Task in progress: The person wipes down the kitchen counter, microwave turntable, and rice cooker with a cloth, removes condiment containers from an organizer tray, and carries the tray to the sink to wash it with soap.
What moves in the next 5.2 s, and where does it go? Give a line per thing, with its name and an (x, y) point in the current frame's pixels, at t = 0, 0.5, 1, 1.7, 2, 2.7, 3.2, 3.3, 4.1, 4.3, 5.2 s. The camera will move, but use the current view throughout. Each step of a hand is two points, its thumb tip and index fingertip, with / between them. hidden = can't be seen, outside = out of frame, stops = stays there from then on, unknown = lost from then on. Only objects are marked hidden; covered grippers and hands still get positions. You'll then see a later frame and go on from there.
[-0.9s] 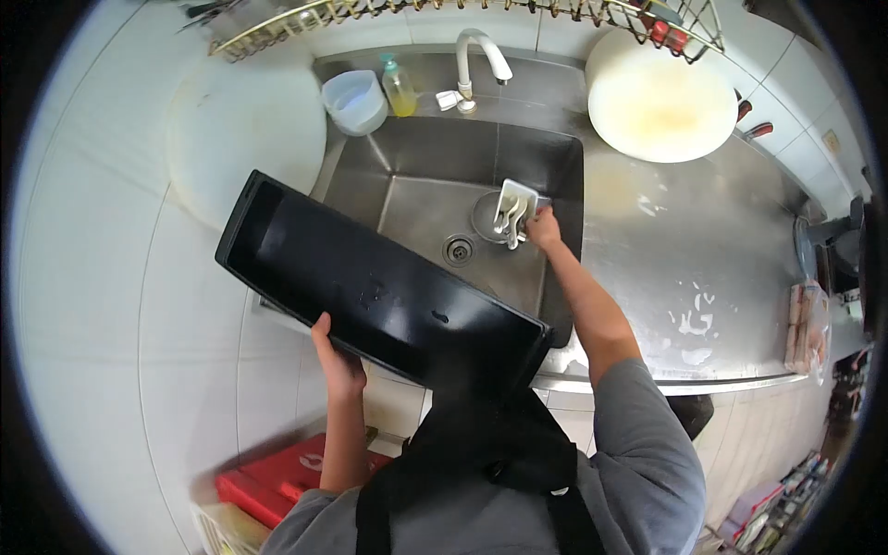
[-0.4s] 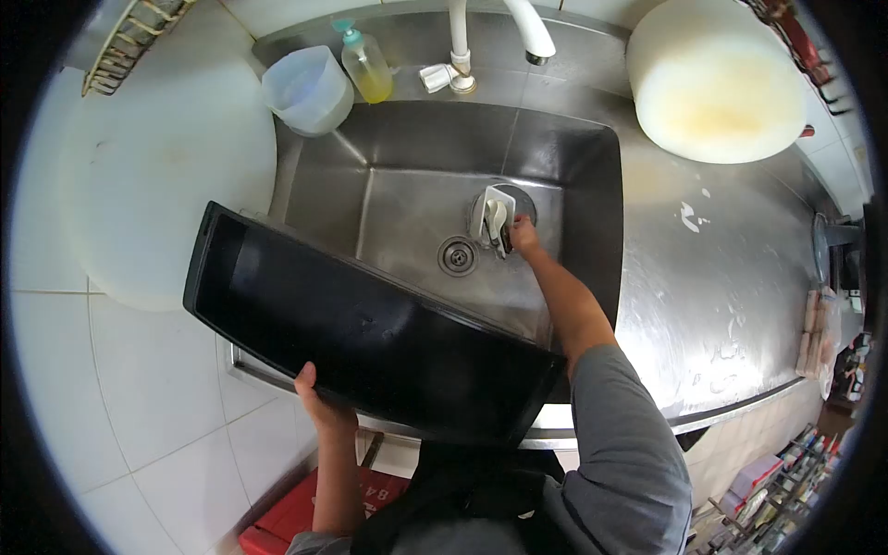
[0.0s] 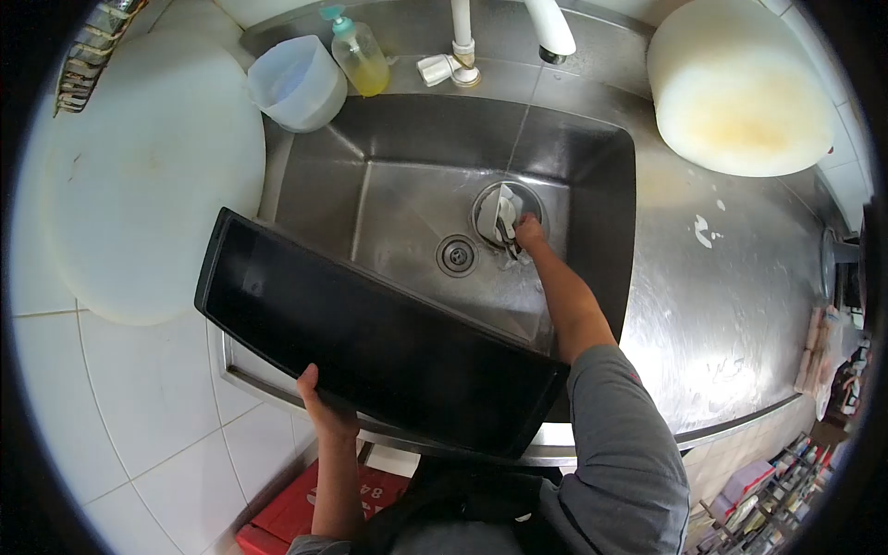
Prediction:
long black plastic tray: (377, 341) (410, 314) (435, 271) (434, 280) (399, 307) (310, 297) (325, 291) (325, 292) (337, 303) (342, 305) (346, 308)
pale blue sponge: (291, 78) (291, 78) (291, 78) (291, 78) (291, 78) (281, 70) (297, 307) (317, 288) (426, 259) (403, 292) (356, 255)
clear plastic tray insert: (388, 330) (410, 312) (436, 273) (448, 285) (468, 285) stops
left hand: (306, 367)/(324, 345) (349, 330)/(358, 322) (402, 283)/(402, 283) (379, 269)/(359, 289) (315, 285)/(307, 276) (276, 310)/(275, 319) (275, 301)/(274, 312) (282, 307)/(276, 319) (287, 340)/(276, 335) (287, 337)/(278, 334) (286, 323)/(291, 336)
right hand: (515, 224)/(521, 217) (523, 218)/(529, 214) (459, 276)/(470, 251) (477, 273)/(471, 259) (451, 285)/(456, 266) (275, 65)/(288, 57) (298, 315)/(296, 293) (331, 294)/(327, 275) (431, 270)/(425, 256) (397, 296)/(400, 287) (364, 264)/(351, 246)

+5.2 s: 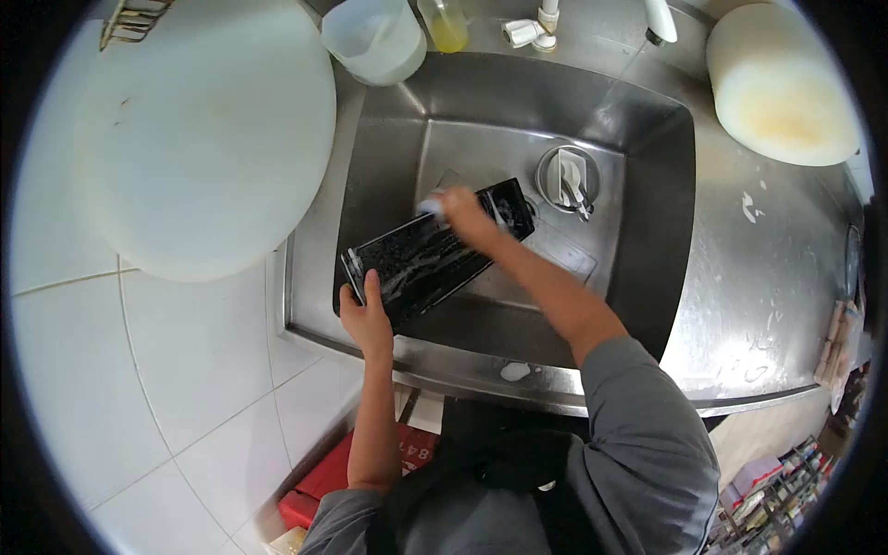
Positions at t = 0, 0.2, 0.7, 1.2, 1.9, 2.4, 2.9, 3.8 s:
long black plastic tray: (433, 257) (433, 254) (435, 244) (453, 236) (465, 244) (499, 261) (540, 269) (514, 370)
pale blue sponge: (433, 207) (493, 183) (500, 228) (411, 235) (483, 236) (488, 252) (610, 220) (569, 199)
left hand: (370, 272)/(370, 287) (370, 273)/(372, 289) (361, 261)/(365, 279) (379, 248)/(368, 262) (402, 250)/(391, 271) (455, 270)/(456, 255) (519, 251)/(498, 214) (405, 398)/(367, 361)
right hand: (439, 217)/(427, 199) (494, 196)/(483, 184) (503, 238)/(506, 228) (424, 251)/(418, 234) (479, 246)/(469, 236) (459, 286)/(450, 249) (585, 240)/(590, 186) (562, 213)/(558, 182)

